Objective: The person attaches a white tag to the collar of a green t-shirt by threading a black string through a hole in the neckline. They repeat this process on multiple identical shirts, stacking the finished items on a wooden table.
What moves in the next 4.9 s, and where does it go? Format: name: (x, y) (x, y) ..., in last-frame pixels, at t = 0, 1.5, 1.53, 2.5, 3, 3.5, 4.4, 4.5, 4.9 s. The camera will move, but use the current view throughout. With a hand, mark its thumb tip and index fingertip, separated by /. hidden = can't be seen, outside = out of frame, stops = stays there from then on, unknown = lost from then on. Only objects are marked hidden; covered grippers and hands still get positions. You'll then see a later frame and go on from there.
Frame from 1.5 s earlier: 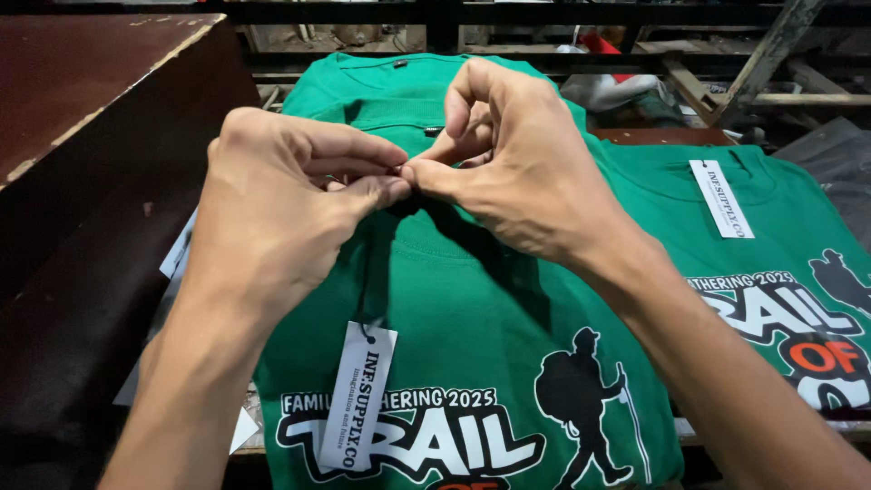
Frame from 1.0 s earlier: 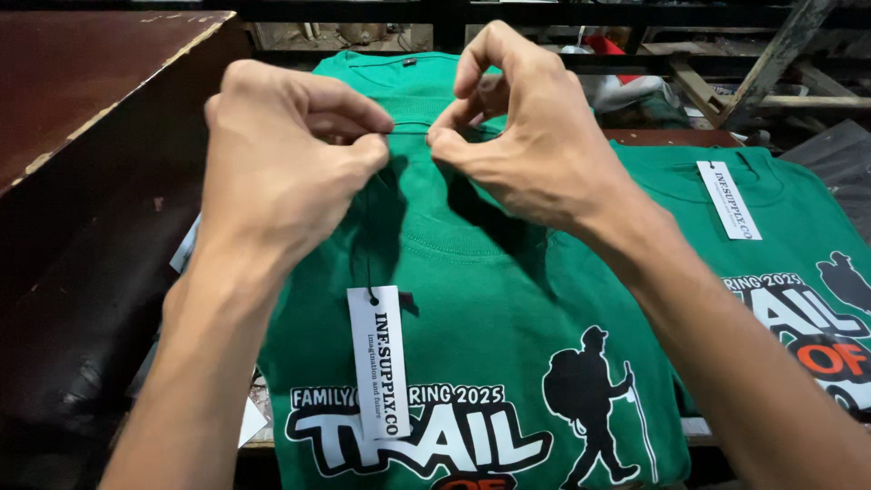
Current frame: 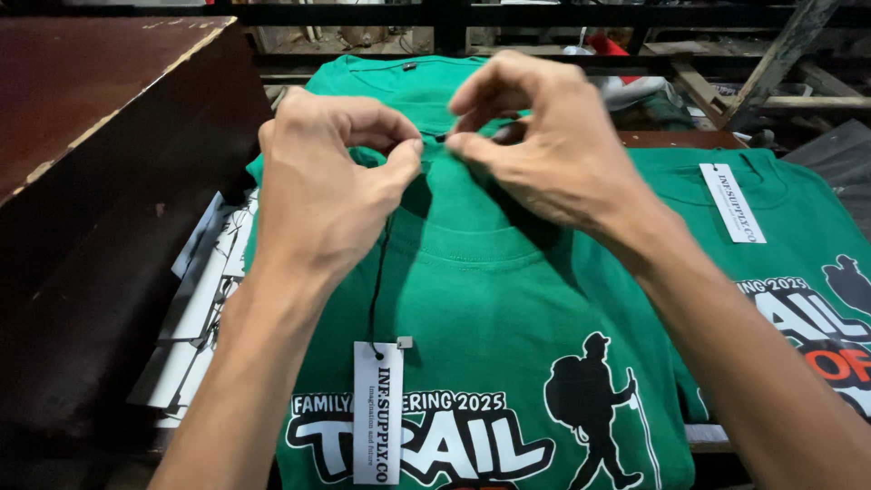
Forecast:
white tag with black string: (377, 412) (372, 397) (372, 396) (373, 399) (375, 399) stops
left hand: (411, 144)/(418, 158) (445, 143)/(438, 141) (447, 142)/(437, 139) (449, 138)/(437, 153) (437, 135)/(440, 146) (443, 142)/(431, 164) (438, 141)/(433, 165) (440, 143)/(432, 168) (447, 145)/(441, 169)
right hand: (448, 142)/(456, 122) (448, 143)/(448, 137) (448, 143)/(449, 138) (451, 142)/(443, 139) (452, 143)/(448, 142) (461, 142)/(454, 137) (458, 142)/(452, 145) (462, 141)/(453, 139) (463, 141)/(454, 136)

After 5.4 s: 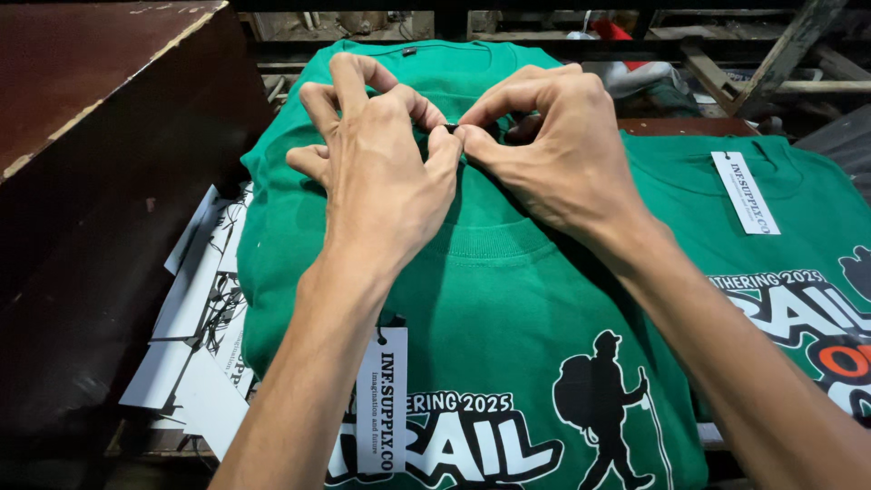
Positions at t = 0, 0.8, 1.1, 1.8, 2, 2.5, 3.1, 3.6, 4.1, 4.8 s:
left hand: (446, 130)/(437, 154) (447, 134)/(433, 153) (449, 127)/(434, 151) (447, 137)/(434, 150) (447, 136)/(438, 154) (447, 136)/(437, 146) (447, 131)/(438, 150) (448, 131)/(431, 151) (442, 139)/(439, 147) (343, 157)/(385, 128)
right hand: (465, 134)/(455, 134) (467, 136)/(454, 133) (462, 131)/(457, 128) (464, 132)/(459, 137) (468, 138)/(461, 136) (468, 136)/(457, 135) (465, 134)/(460, 141) (464, 136)/(457, 140) (471, 133)/(464, 128) (484, 141)/(490, 144)

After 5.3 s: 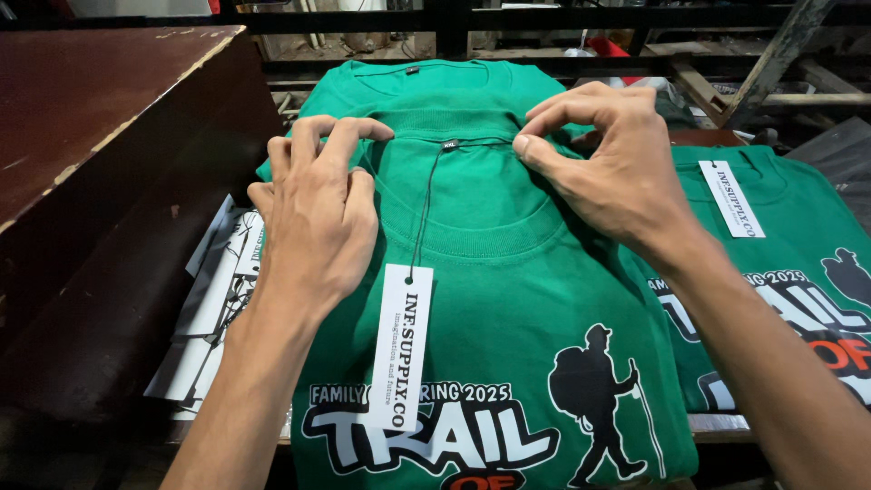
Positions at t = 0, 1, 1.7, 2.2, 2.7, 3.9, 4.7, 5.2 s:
green printed t-shirt: (483, 332) (483, 332) (470, 329) (465, 314) (467, 307) (474, 294) (690, 242) (772, 298)
white tag with black string: (401, 348) (418, 191) (448, 194) (446, 179) (452, 177) (452, 175) (687, 118) (759, 201)
left hand: (348, 181)/(389, 142) (349, 183)/(388, 144) (304, 153)/(290, 155) (304, 132)/(304, 132) (337, 130)/(317, 120) (343, 140)/(352, 170) (513, 79)/(522, 75) (611, 181)/(609, 182)
right hand: (517, 143)/(522, 146) (640, 130)/(644, 126) (590, 154)/(595, 153) (595, 136)/(603, 130) (589, 119)/(609, 118) (595, 150)/(576, 149) (842, 98)/(803, 74) (868, 181)/(837, 161)

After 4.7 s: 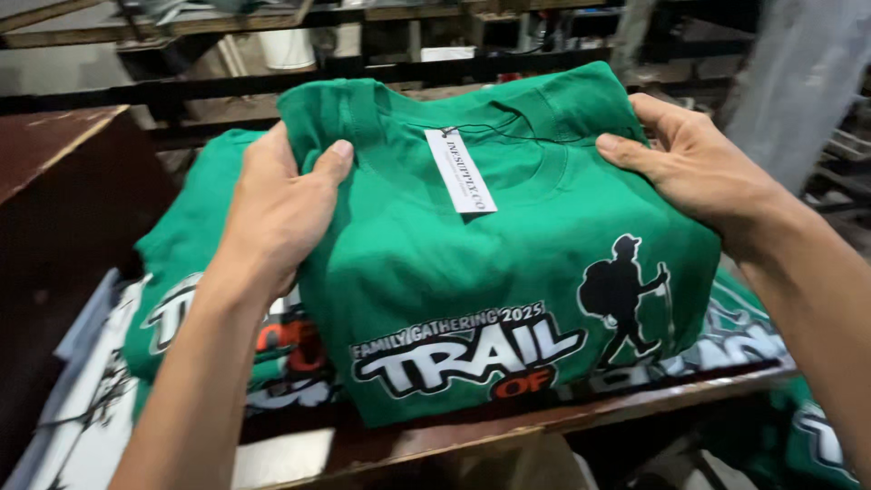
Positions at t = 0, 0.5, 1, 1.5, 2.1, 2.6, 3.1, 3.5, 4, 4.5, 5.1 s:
green printed t-shirt: (497, 265) (613, 296) (608, 290) (602, 288) stops
white tag with black string: (461, 171) (576, 220) (564, 207) (554, 202) (557, 198) stops
left hand: (346, 145)/(355, 141) (476, 212)/(475, 214) (483, 184)/(459, 190) (486, 203)/(429, 168) (466, 210)/(468, 187) (529, 228)/(494, 196) (547, 233)/(509, 180) (549, 227)/(496, 183) (572, 251)/(567, 222) (584, 233)/(582, 228) (588, 214)/(581, 213)
right hand: (596, 140)/(577, 121) (668, 192)/(651, 177) (639, 170)/(644, 170) (651, 176)/(659, 174) (666, 172)/(666, 164) (637, 194)/(622, 186) (616, 192)/(612, 178) (653, 191)/(645, 181) (651, 215)/(640, 207) (603, 193)/(592, 188) (637, 185)/(606, 183)

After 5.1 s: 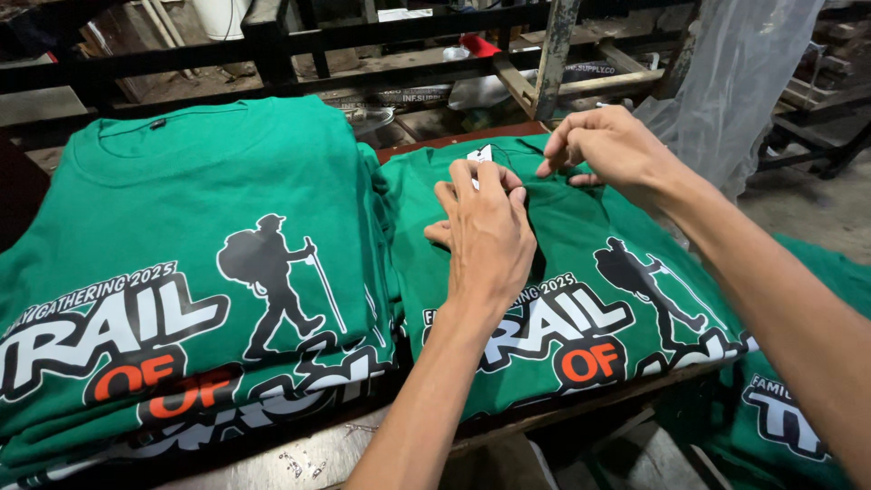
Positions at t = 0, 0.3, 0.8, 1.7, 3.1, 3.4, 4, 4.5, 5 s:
white tag with black string: (485, 173) (486, 173) (491, 185) (506, 183) stops
left hand: (516, 196)/(509, 196) (516, 196)/(507, 195) (515, 203)/(498, 174) (460, 200)/(421, 165) (565, 331)/(482, 263) (562, 287)/(488, 248) (487, 210)/(411, 174) (497, 239)/(433, 199) (218, 167)/(266, 175)
right hand: (571, 160)/(539, 158) (537, 182)/(542, 195) (561, 174)/(554, 146) (560, 174)/(575, 150) (580, 240)/(584, 196) (591, 236)/(589, 193) (565, 181)/(570, 155) (569, 189)/(577, 151) (384, 214)/(376, 221)

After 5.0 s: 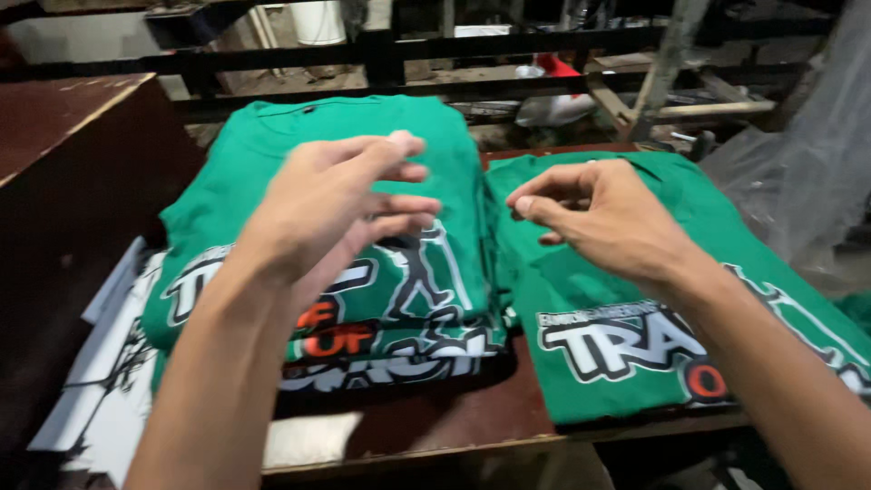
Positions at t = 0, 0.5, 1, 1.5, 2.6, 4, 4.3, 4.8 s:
green printed t-shirt: (333, 218) (333, 218) (320, 224) (309, 223) (312, 206) (354, 331) (376, 323) (383, 359)
left hand: (413, 139)/(429, 154) (208, 237)/(183, 245) (193, 307)/(128, 289) (156, 282)/(148, 247) (143, 265)/(158, 257) (210, 289)/(121, 277) (226, 219)/(140, 213) (224, 254)/(214, 209)
right hand: (516, 204)/(505, 210) (465, 232)/(479, 251) (476, 263)/(495, 263) (462, 328)/(471, 291) (449, 215)/(475, 219) (465, 235)/(541, 250) (458, 170)/(465, 185) (475, 194)/(480, 193)

